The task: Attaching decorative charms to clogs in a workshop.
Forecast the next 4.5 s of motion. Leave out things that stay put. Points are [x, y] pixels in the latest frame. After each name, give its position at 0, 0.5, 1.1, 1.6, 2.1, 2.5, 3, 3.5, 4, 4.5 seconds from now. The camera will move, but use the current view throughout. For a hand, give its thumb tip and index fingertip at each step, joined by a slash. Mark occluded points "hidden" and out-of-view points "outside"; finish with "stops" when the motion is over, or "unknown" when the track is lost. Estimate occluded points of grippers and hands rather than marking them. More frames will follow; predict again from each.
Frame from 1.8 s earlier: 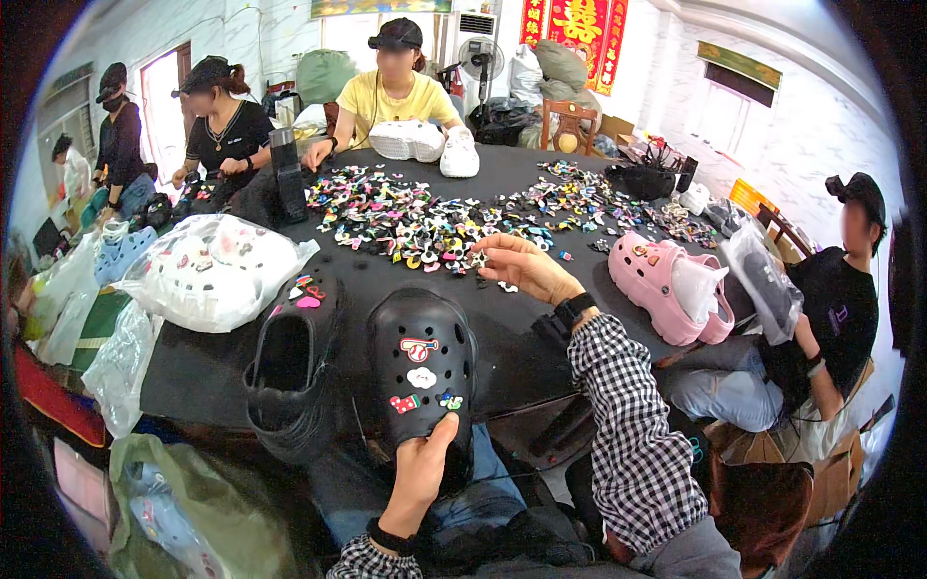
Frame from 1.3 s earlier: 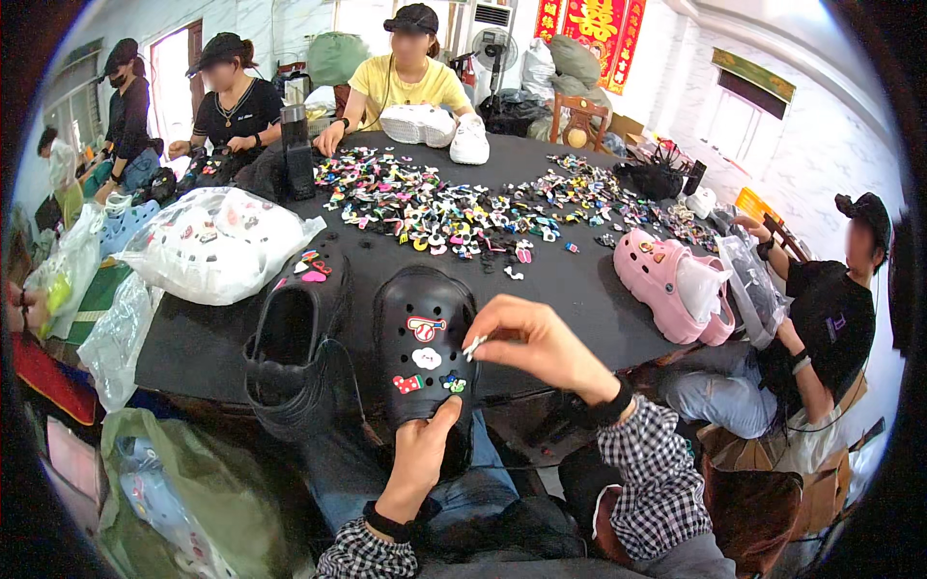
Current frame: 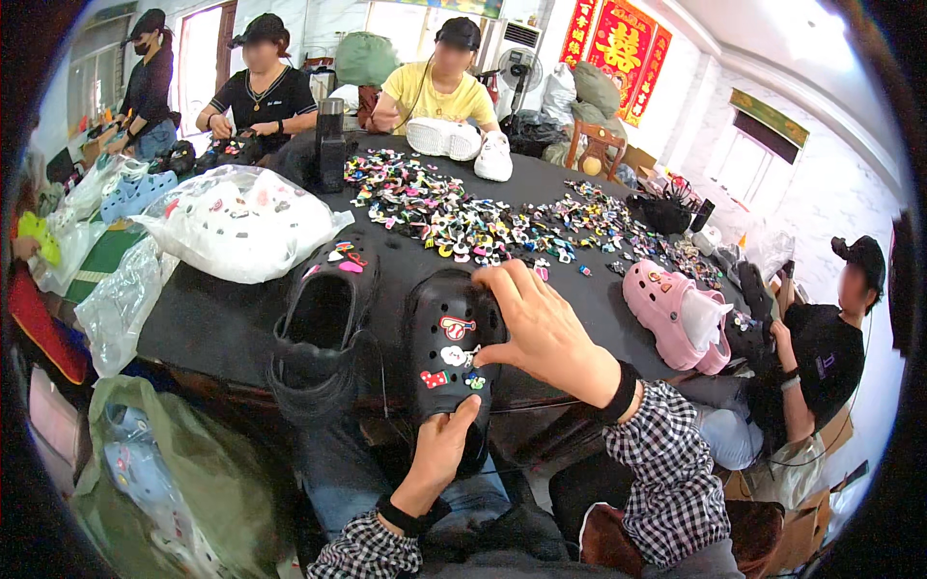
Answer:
black clog with baseball charm: [452, 355] [449, 351] [454, 354] [456, 357] [451, 352] [455, 349] [431, 338] [435, 316] [448, 316] [487, 313]
black clog with pink charms: [324, 321] [324, 321] [324, 321] [324, 321] [324, 321] [324, 321] [324, 321] [343, 312] [355, 318] [410, 349]
small white charm: [472, 356] [469, 350] [479, 353] [528, 266] hidden hidden hidden hidden hidden hidden
left hand: [473, 393]/[477, 421] [470, 389]/[479, 401] [474, 395]/[483, 398] [478, 397]/[486, 395] [473, 383]/[488, 388] [479, 418]/[474, 376] [290, 406]/[272, 362] [347, 401]/[291, 356] [372, 432]/[320, 372] [307, 437]/[291, 399]
right hand: [488, 355]/[488, 283] [480, 345]/[467, 267] [485, 361]/[489, 344] [530, 275]/[533, 259] [483, 477]/[479, 455] [476, 470]/[470, 454] [440, 407]/[445, 369] [425, 393]/[401, 313] [418, 399]/[406, 359] [500, 385]/[492, 353]

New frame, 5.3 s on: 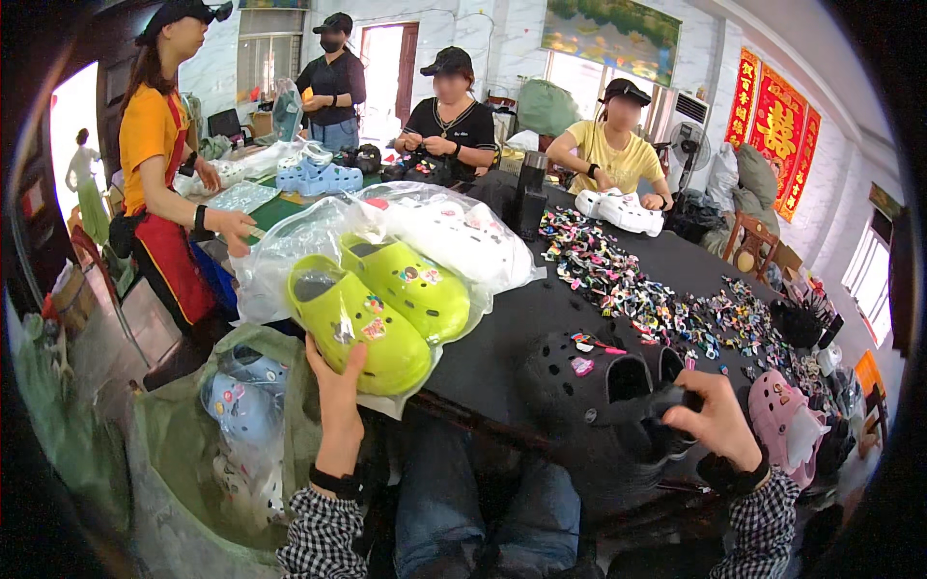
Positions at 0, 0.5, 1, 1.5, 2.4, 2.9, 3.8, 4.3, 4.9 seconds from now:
black clog with baseball charm: [663, 384] [711, 230] [502, 207] [298, 212] [309, 208] stops
black clog with pink charms: [597, 402] [671, 303] [267, 161] [248, 218] [269, 224] stops
lime green clog with butterfly charm: [410, 287] [398, 287] [351, 255] [312, 228] [449, 333] [594, 367] [594, 385] [597, 426] [613, 492]
lime green clog with black-and-white charm: [355, 326] [372, 351] [358, 346] [318, 290] [524, 362] [637, 337] [646, 346] [636, 361] [626, 417]
clear plastic bag: [355, 287] [336, 311] [320, 339] [288, 261] [477, 392] [624, 385] [634, 401] [619, 397] [642, 446]
left hand: [363, 349]/[315, 329] [376, 387]/[333, 358] [350, 387]/[318, 361] [357, 407]/[325, 376] [564, 496]/[576, 447] [608, 519]/[634, 490] [472, 460]/[483, 455] [398, 409]/[403, 401] [487, 380]/[493, 364]
right hand: [663, 423]/[678, 406] [831, 348]/[809, 331] [329, 86]/[300, 105] [280, 199]/[279, 180] [535, 402]/[525, 396] [620, 326]/[602, 316] [585, 447]/[584, 394] [639, 442]/[627, 424] [679, 471]/[664, 471]

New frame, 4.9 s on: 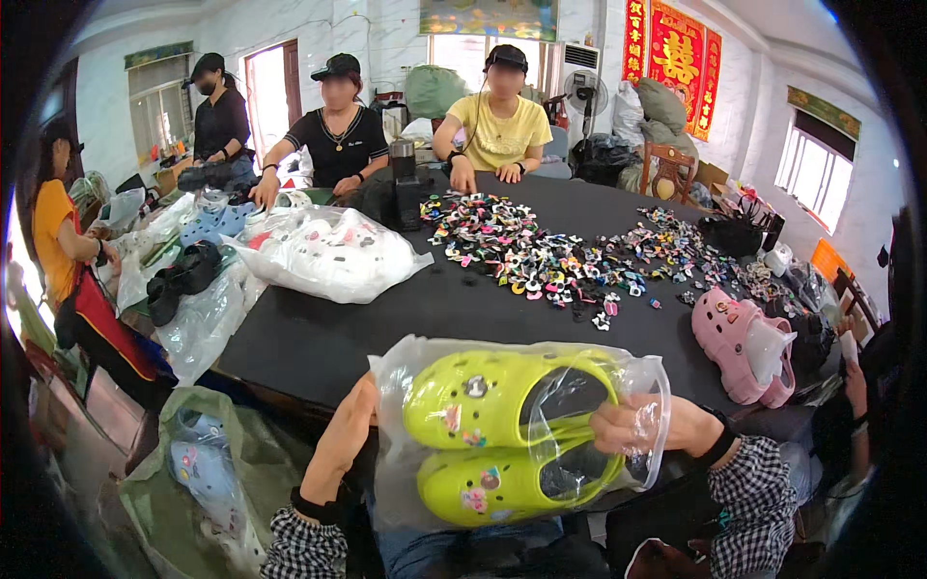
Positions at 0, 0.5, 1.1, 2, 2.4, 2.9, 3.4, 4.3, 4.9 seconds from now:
lime green clog with butterfly charm: [514, 481] [538, 472] [521, 412] [563, 399] [502, 394] [511, 426] [510, 424] [512, 415] [504, 423]
lime green clog with black-and-white charm: [507, 398] [529, 385] [530, 327] [584, 322] [517, 321] [526, 342] stops
clear plastic bag: [514, 434] [484, 434] [462, 393] [318, 396] [129, 310] [166, 202] [184, 295] [184, 317] [211, 286]
left hand: [381, 386]/[390, 367] [314, 396]/[327, 403] [344, 445]/[343, 430] [224, 467]/[194, 431] [94, 365]/[67, 326] [191, 215]/[197, 202] [193, 315]/[198, 315] [197, 363]/[182, 348] [212, 326]/[209, 317]
right hand: [622, 427]/[603, 432] [637, 404]/[629, 394] [603, 359]/[611, 352] [653, 360]/[669, 359] [595, 357]/[609, 352] [604, 390]/[616, 384] [608, 389]/[621, 387] [595, 413]/[613, 388] [588, 417]/[602, 388]

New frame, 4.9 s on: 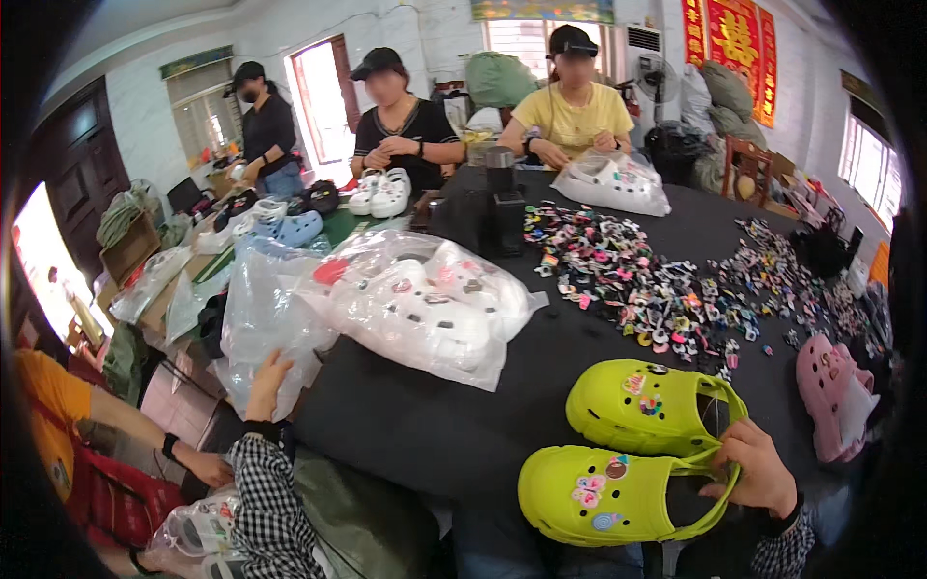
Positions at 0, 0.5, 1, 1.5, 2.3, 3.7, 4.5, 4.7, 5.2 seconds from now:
lime green clog with butterfly charm: [620, 496] [606, 462] [499, 492] [489, 469] [512, 436] [557, 471] [552, 471] [572, 484] [552, 459]
lime green clog with black-and-white charm: [655, 408] [640, 378] [610, 404] [608, 417] [612, 453] [637, 465] [645, 462] stops
left hand: [277, 366]/[272, 352] [309, 385]/[309, 361] [507, 526]/[457, 452] [462, 466]/[417, 386] [494, 429]/[477, 364] [528, 476]/[536, 422] [531, 484]/[509, 433] [546, 535]/[549, 507] [612, 512]/[573, 489]
right hand: [702, 492]/[723, 465] [683, 440]/[696, 422] [556, 517]/[554, 484] [618, 506]/[629, 452] [590, 565]/[595, 539] [612, 567]/[608, 554] [577, 552]/[576, 526] [583, 549]/[585, 523] [581, 558]/[586, 541]

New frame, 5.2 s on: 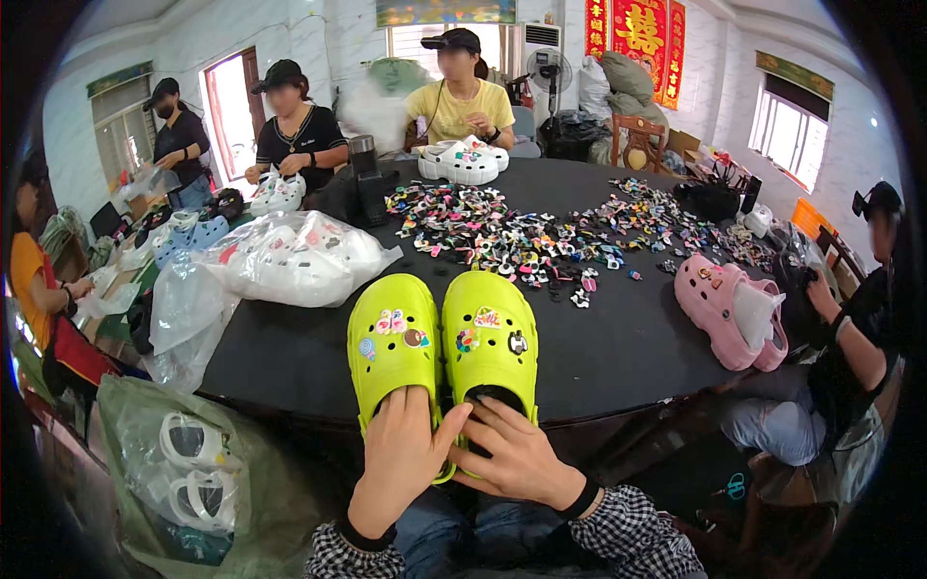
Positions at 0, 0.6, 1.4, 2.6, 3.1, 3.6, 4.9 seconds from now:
lime green clog with black-and-white charm: [491, 359] [488, 370] [484, 379] [475, 380] [486, 381] [482, 379] [475, 382]
left hand: [466, 413]/[425, 394] [457, 411]/[419, 394] [454, 422]/[418, 400] [438, 422]/[402, 394] [452, 421]/[416, 399] [448, 421]/[412, 396] [439, 422]/[402, 398]
right hand: [458, 472]/[450, 447] [471, 487]/[466, 467] [517, 404]/[518, 360] [584, 294]/[576, 290] [592, 274]/[583, 265] [596, 268]/[589, 260] [580, 291]/[579, 290]

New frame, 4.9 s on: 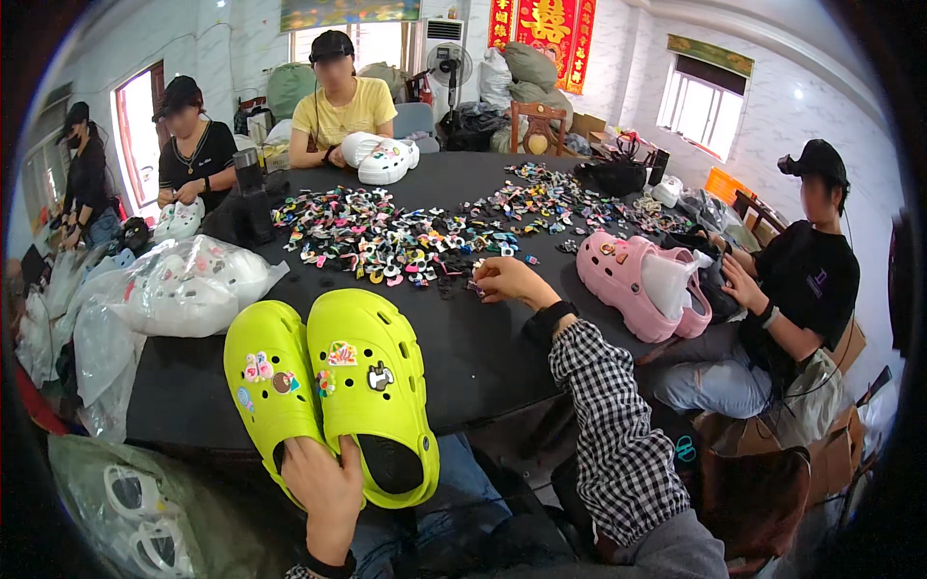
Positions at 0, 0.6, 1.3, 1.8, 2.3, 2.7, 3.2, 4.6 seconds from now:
right hand: [475, 284]/[474, 283] [474, 280]/[471, 277] [461, 281]/[463, 276] [466, 278]/[457, 270] [452, 274]/[450, 275] [451, 280]/[450, 276] [455, 271]/[450, 271] [436, 268]/[434, 263]

